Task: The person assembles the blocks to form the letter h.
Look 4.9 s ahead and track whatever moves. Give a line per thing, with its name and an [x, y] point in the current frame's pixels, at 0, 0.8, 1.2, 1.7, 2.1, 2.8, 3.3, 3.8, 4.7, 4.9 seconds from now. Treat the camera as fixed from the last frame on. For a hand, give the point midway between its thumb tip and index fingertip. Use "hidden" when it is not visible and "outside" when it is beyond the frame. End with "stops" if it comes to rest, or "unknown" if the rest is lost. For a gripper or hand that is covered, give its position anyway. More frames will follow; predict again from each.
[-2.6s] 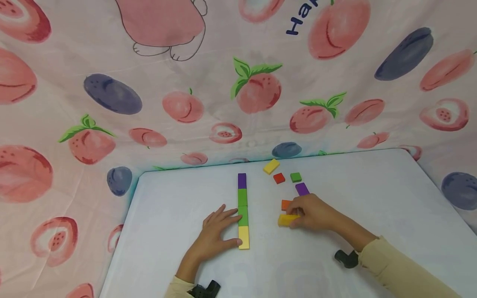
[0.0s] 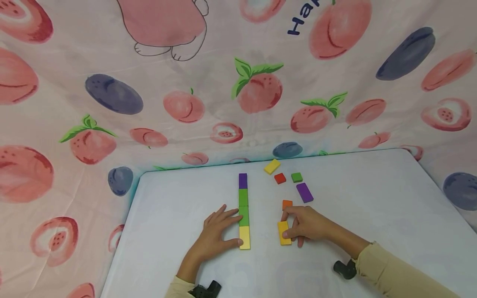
right hand: [283, 230] [283, 230] [283, 229] [283, 229] [283, 229] [284, 229] [283, 228] [287, 215] [305, 188] [305, 188]

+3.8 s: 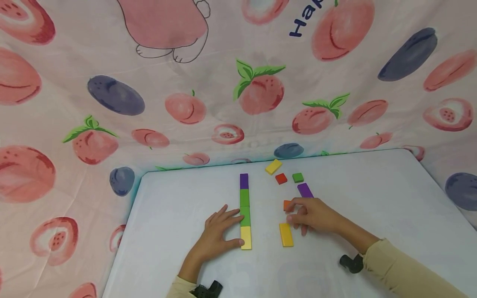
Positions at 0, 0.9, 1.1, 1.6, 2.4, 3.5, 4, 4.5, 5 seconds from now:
purple rectangular block: [305, 190] [305, 193] [306, 193] [305, 193] [308, 194] [294, 198] [281, 206] [276, 210] [281, 208]
right hand: [288, 216] [306, 189] [306, 189] [307, 189] [309, 190] [295, 194] [282, 201] [278, 206] [283, 204]

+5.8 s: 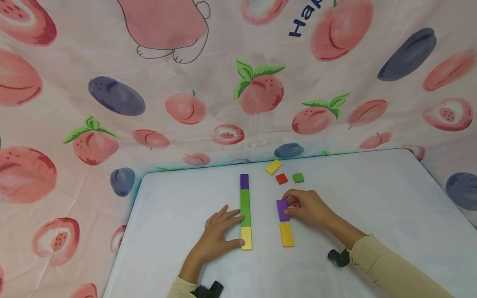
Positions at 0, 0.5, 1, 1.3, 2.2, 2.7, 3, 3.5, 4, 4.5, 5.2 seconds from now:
right hand: [284, 206] [284, 207] [286, 206] [286, 208] [285, 210] [285, 212] [285, 214] [285, 214] [285, 214] [285, 214] [283, 194]

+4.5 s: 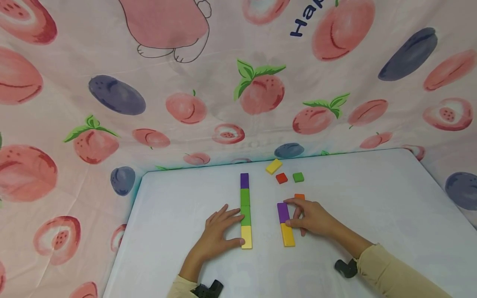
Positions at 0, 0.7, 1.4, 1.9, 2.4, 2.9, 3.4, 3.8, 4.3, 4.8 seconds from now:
light yellow rectangular block: [274, 166] [274, 166] [273, 167] [272, 168] [273, 172] [272, 173] [261, 184] [261, 190] stops
right hand: [285, 213] [283, 194] [276, 167] [273, 167] [275, 171] [272, 173] [260, 183] [260, 188] [260, 186] [265, 186]

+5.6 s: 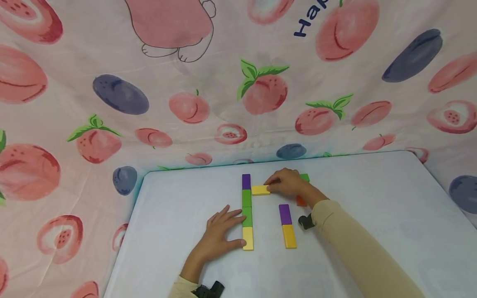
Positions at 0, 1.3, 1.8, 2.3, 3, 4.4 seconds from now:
right hand: [267, 186] [267, 188] [267, 188] [267, 187] [276, 175] [297, 178]

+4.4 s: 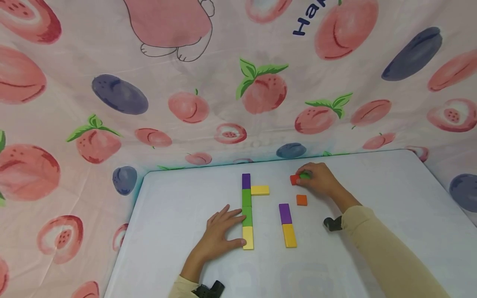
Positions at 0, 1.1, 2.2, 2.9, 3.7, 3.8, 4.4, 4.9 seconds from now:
small red square block: [295, 180] [291, 177] [279, 189] [277, 193] stops
right hand: [297, 178] [289, 177] [280, 188] stops

